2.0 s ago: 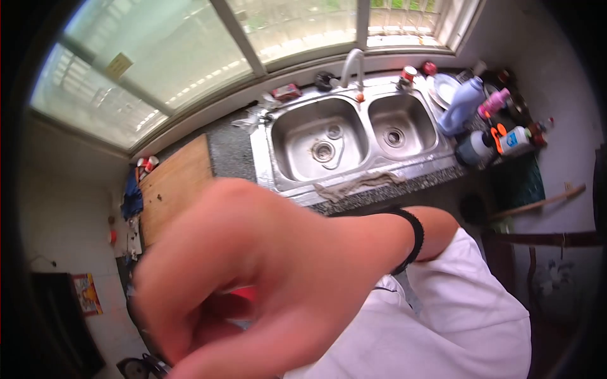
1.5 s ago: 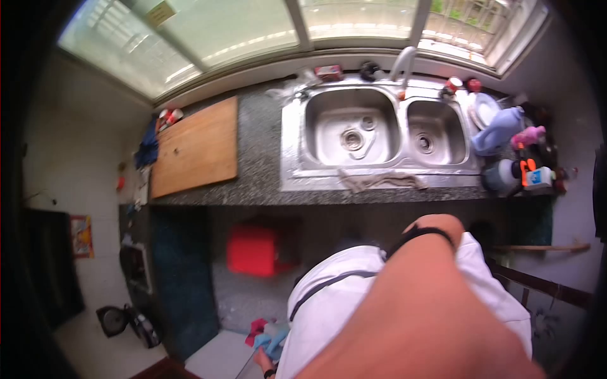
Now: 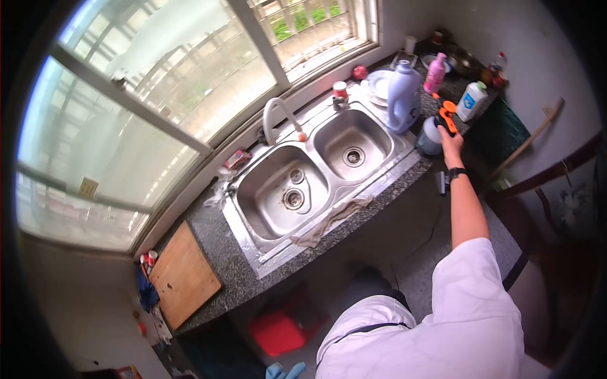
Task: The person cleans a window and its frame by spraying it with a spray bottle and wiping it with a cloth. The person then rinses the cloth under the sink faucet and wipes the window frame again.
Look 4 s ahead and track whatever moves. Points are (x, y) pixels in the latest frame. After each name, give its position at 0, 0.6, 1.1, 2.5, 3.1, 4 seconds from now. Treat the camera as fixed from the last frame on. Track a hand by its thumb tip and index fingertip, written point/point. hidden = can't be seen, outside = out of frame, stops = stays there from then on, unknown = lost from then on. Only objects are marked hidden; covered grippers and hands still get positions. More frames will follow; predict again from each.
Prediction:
pump spray bottle with orange and black top: hidden (337, 236) (208, 303) (192, 286) (180, 268) (147, 251)
light blue cleaning cloth: hidden outside outside outside (180, 354) (150, 334)

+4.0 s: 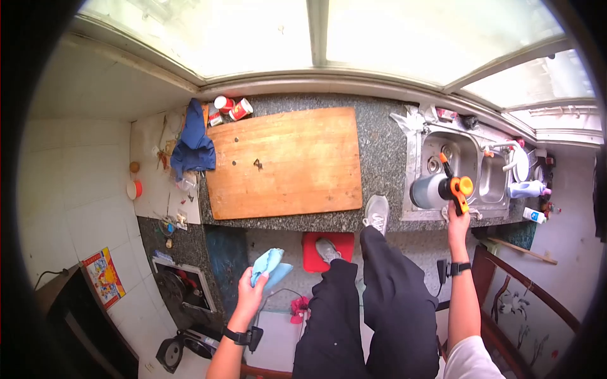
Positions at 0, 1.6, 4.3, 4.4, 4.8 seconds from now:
pump spray bottle with orange and black top: (438, 190) (586, 244) hidden hidden hidden
light blue cleaning cloth: (269, 267) (530, 284) hidden hidden outside
left hand: (267, 272)/(265, 268) (540, 327)/(473, 329) unknown

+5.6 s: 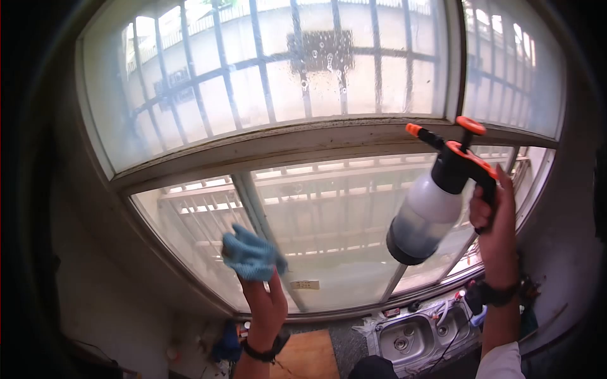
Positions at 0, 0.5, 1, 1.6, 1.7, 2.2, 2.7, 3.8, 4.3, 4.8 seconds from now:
pump spray bottle with orange and black top: (432, 202) (442, 135) (439, 111) (332, 46) (294, 37) outside (224, 78) (431, 82) (466, 112) (469, 154)
light blue cleaning cloth: (252, 254) (254, 161) (246, 158) (232, 164) (231, 201) (205, 316) (65, 136) (138, 24) (135, 11) outside
left hand: (270, 268)/(266, 262) (261, 164)/(260, 162) (264, 169)/(259, 160) (241, 181)/(239, 170) (225, 215)/(227, 215) (196, 312)/(200, 315) (76, 137)/(74, 142) (149, 24)/(138, 12) outside outside
right hand: (501, 162)/(484, 188) (489, 77)/(483, 102) (485, 59)/(486, 79) outside/(399, 12) outside/(359, 5) outside (323, 27)/(293, 55) (493, 50)/(483, 68) (520, 78)/(500, 88) (521, 108)/(507, 117)

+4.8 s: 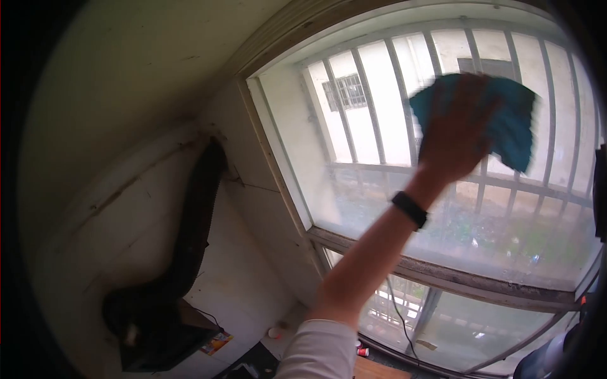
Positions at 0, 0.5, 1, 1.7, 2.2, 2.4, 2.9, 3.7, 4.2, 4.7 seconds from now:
light blue cleaning cloth: (479, 116) (272, 89) (381, 167) (374, 172) (403, 200) (440, 156) hidden hidden hidden (597, 214)
left hand: (489, 137)/(497, 95) (283, 80)/(269, 75) (387, 170)/(366, 142) (383, 171)/(370, 146) (426, 201)/(419, 183) (462, 160)/(453, 133) unknown

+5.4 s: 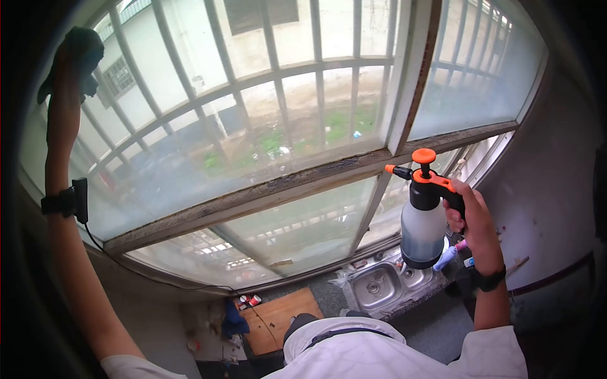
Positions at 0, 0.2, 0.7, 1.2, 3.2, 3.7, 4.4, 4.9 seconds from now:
pump spray bottle with orange and black top: (424, 216) (399, 221) (268, 249) (171, 270) hidden (347, 253) (382, 257) (416, 254)
light blue cleaning cloth: (78, 62) (64, 73) (49, 107) (45, 150) (53, 212) (53, 244) (49, 176) (249, 150)
left hand: (78, 66)/(81, 39) (67, 75)/(68, 50) unknown
right hand: (457, 178)/(449, 201) (431, 181)/(425, 206) (276, 203)/(286, 232) (160, 231)/(172, 254) unknown

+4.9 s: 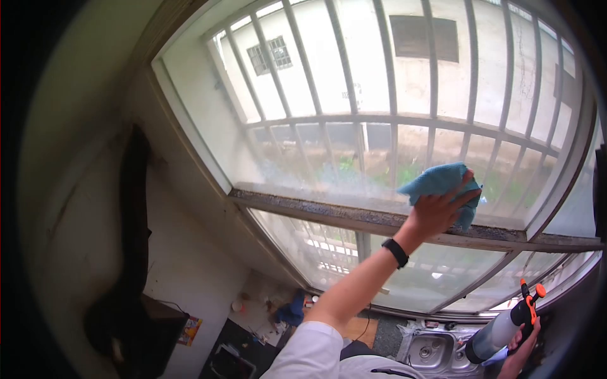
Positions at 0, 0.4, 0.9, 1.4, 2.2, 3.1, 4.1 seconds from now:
pump spray bottle with orange and black top: (503, 328) (512, 319) (518, 331) (528, 342) (533, 354) (528, 361) (519, 372)
light blue cleaning cloth: (444, 189) (259, 106) (538, 119) (554, 139) (555, 78) (575, 117) (552, 167)
left hand: (454, 204)/(473, 189) (283, 93)/(253, 81) (548, 146)/(564, 129) (557, 150)/(568, 141) (552, 74)/(562, 64) (582, 119)/(586, 116) (556, 173)/(558, 174)
right hand: (541, 316)/(526, 323) (547, 311)/(532, 319) (545, 328)/(529, 336) (550, 342)/(535, 348) unknown

